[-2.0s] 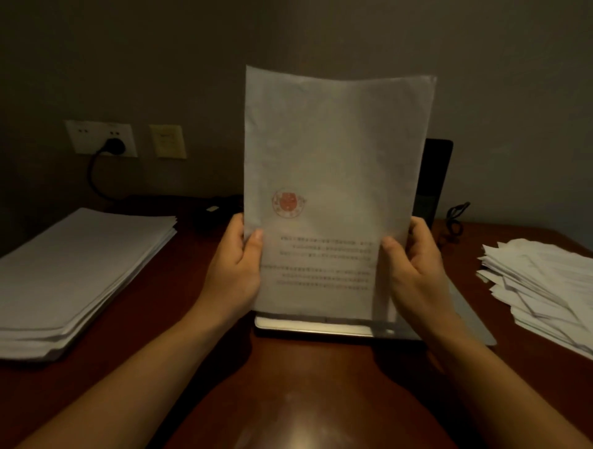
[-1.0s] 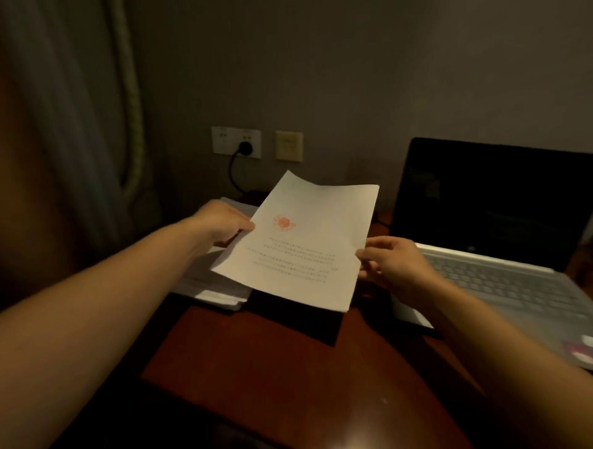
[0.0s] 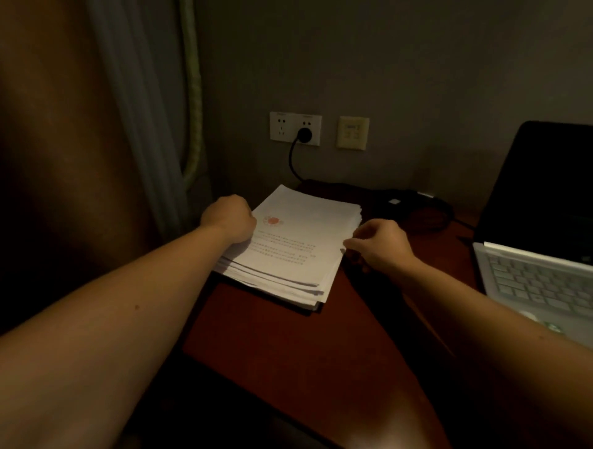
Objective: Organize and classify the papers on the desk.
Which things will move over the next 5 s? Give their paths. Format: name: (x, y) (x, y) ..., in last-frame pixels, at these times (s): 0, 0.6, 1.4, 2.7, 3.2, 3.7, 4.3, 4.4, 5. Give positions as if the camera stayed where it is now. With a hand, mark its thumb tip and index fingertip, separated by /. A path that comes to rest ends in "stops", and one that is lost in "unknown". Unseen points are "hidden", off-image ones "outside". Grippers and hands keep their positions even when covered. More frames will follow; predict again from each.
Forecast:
printed document pages with bold title: outside outside outside outside outside (565, 296) (580, 323) (582, 323) outside
left hand: (250, 215)/(246, 219) (504, 258)/(492, 259) outside outside outside (538, 283)/(518, 282) (520, 281)/(495, 296) (537, 281)/(512, 302) (537, 286)/(533, 282)
right hand: (345, 241)/(354, 233) outside outside outside outside outside/(584, 296) (588, 337)/(560, 287) (587, 348)/(563, 279) outside/(584, 276)

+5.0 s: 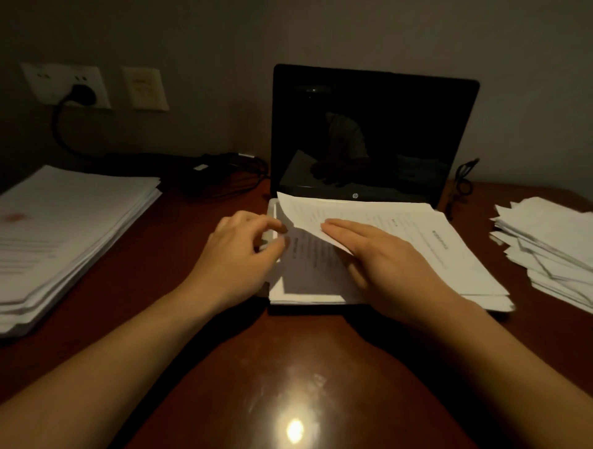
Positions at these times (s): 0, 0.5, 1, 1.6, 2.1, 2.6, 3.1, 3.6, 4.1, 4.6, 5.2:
printed document pages with bold title: (385, 243) (384, 247) (384, 251) (396, 246) (384, 247) (399, 243) (388, 244) (392, 244) (340, 218) (325, 258) (361, 142)
left hand: (286, 235)/(287, 231) (276, 249)/(254, 258) (271, 214)/(282, 233) (276, 248)/(256, 254) (250, 210)/(251, 239) (295, 257)/(254, 221) (260, 222)/(257, 241) (247, 176)/(287, 207) (287, 228)/(295, 212) (249, 194)/(261, 187) (280, 140)/(282, 116)
right hand: (339, 252)/(320, 216) (341, 258)/(318, 222) (320, 276)/(303, 225) (341, 262)/(320, 231) (310, 287)/(300, 236) (346, 262)/(324, 218) (333, 268)/(312, 228) (331, 255)/(324, 257) (333, 236)/(326, 208) (372, 226)/(364, 221) (409, 184)/(414, 167)

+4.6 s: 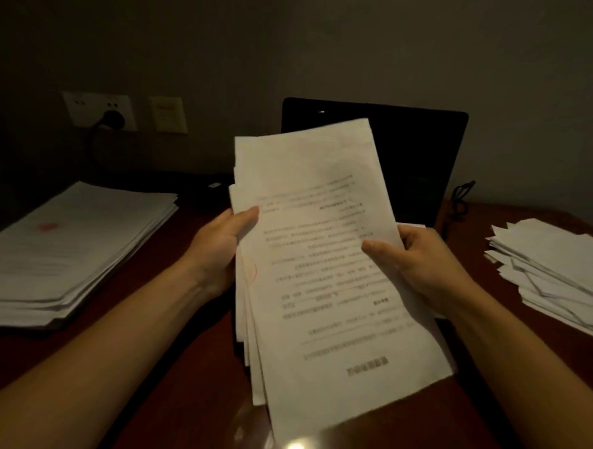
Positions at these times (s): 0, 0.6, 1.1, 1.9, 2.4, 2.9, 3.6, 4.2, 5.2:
printed document pages with bold title: (324, 268) (351, 175) (349, 175) (349, 170) (350, 160) (342, 182) (267, 223) (127, 231) (74, 235)
left hand: (259, 211)/(270, 204) (288, 165)/(289, 145) (291, 206)/(294, 193) (288, 205)/(289, 186) (285, 203)/(292, 191) (277, 205)/(288, 201) (185, 230)/(199, 228) (19, 226)/(30, 217) (201, 225)/(201, 232)
right hand: (368, 241)/(361, 237) (401, 205)/(406, 190) (391, 215)/(401, 197) (398, 209)/(409, 188) (405, 207)/(411, 192) (404, 209)/(400, 195) (329, 231)/(319, 223) (158, 237)/(163, 230) (254, 245)/(256, 248)

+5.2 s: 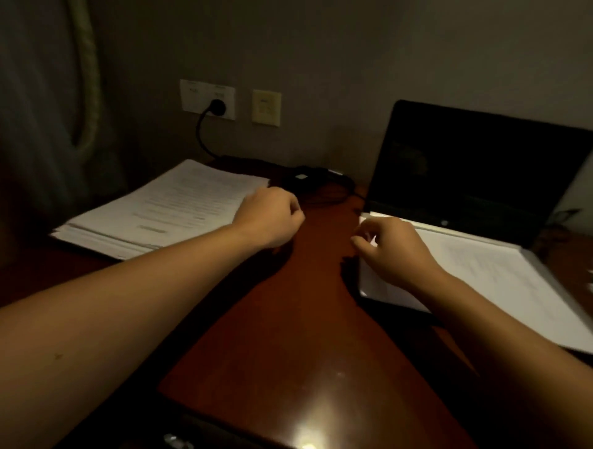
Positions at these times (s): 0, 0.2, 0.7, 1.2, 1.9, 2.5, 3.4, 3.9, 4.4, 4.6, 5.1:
white sheets with sparse text and blank back: (473, 273) (473, 273) (461, 269) (469, 268) (476, 273) (470, 268) (479, 273) (461, 263) (470, 263) (474, 261) (469, 230)
left hand: (304, 209)/(300, 216) (379, 223)/(351, 248) (368, 242)/(356, 245) (375, 217)/(353, 246) (387, 247)/(357, 233) (366, 219)/(348, 247) (377, 252)/(349, 252) (366, 221)/(348, 245) (363, 212)/(369, 220) (372, 209)/(372, 224) (385, 219)/(382, 223)
right hand: (353, 236)/(351, 238) (403, 259)/(402, 256) (403, 298)/(393, 250) (394, 295)/(387, 243) (445, 248)/(436, 245) (422, 276)/(399, 245) (438, 266)/(414, 239) (429, 282)/(404, 249) (428, 277)/(411, 237) (434, 275)/(414, 239) (477, 230)/(465, 224)

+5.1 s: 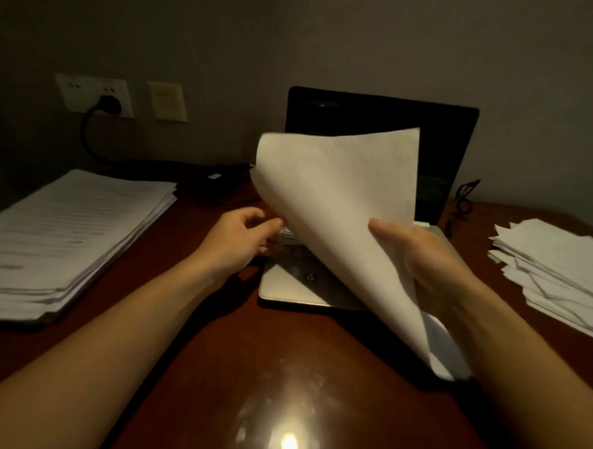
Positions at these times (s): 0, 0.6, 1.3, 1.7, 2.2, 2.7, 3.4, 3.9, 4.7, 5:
white sheets with sparse text and blank back: (357, 222) (330, 249) (346, 150) (349, 164) (358, 151) (353, 153) (286, 190) (94, 223) (67, 231) (61, 228)
left hand: (285, 219)/(286, 222) (282, 222)/(288, 219) (293, 203)/(278, 151) (286, 188)/(271, 143) (270, 179)/(266, 136) (261, 169)/(277, 152) (204, 176)/(201, 164) (14, 209)/(21, 198) outside/(11, 210) (12, 203)/(30, 203)
right hand: (368, 220)/(360, 215) (375, 234)/(375, 234) (395, 201)/(399, 191) (384, 207)/(404, 181) (400, 197)/(425, 162) (427, 189)/(431, 165) (369, 190)/(362, 179) (171, 217)/(177, 215) (125, 227)/(141, 214) (120, 220)/(132, 209)

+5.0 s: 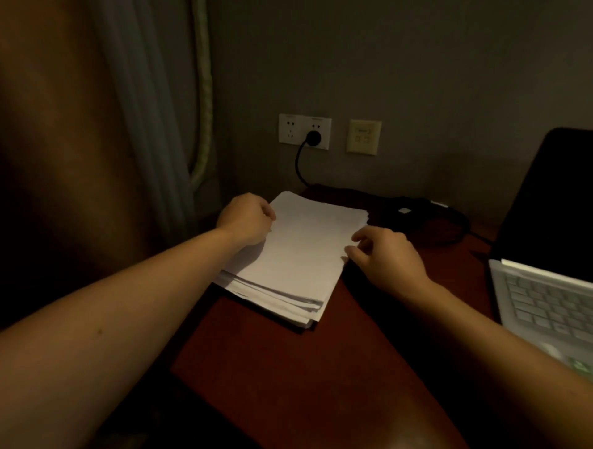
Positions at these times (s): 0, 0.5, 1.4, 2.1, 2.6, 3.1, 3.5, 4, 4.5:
left hand: (265, 216)/(274, 217) (457, 260)/(462, 264) outside outside outside (475, 284)/(516, 286) (492, 290)/(470, 268) (545, 328)/(558, 295) (565, 306)/(553, 279)
right hand: (345, 245)/(351, 236) (556, 296)/(562, 311) outside outside outside outside/(566, 333) outside/(579, 328) outside/(566, 345) outside/(575, 329)

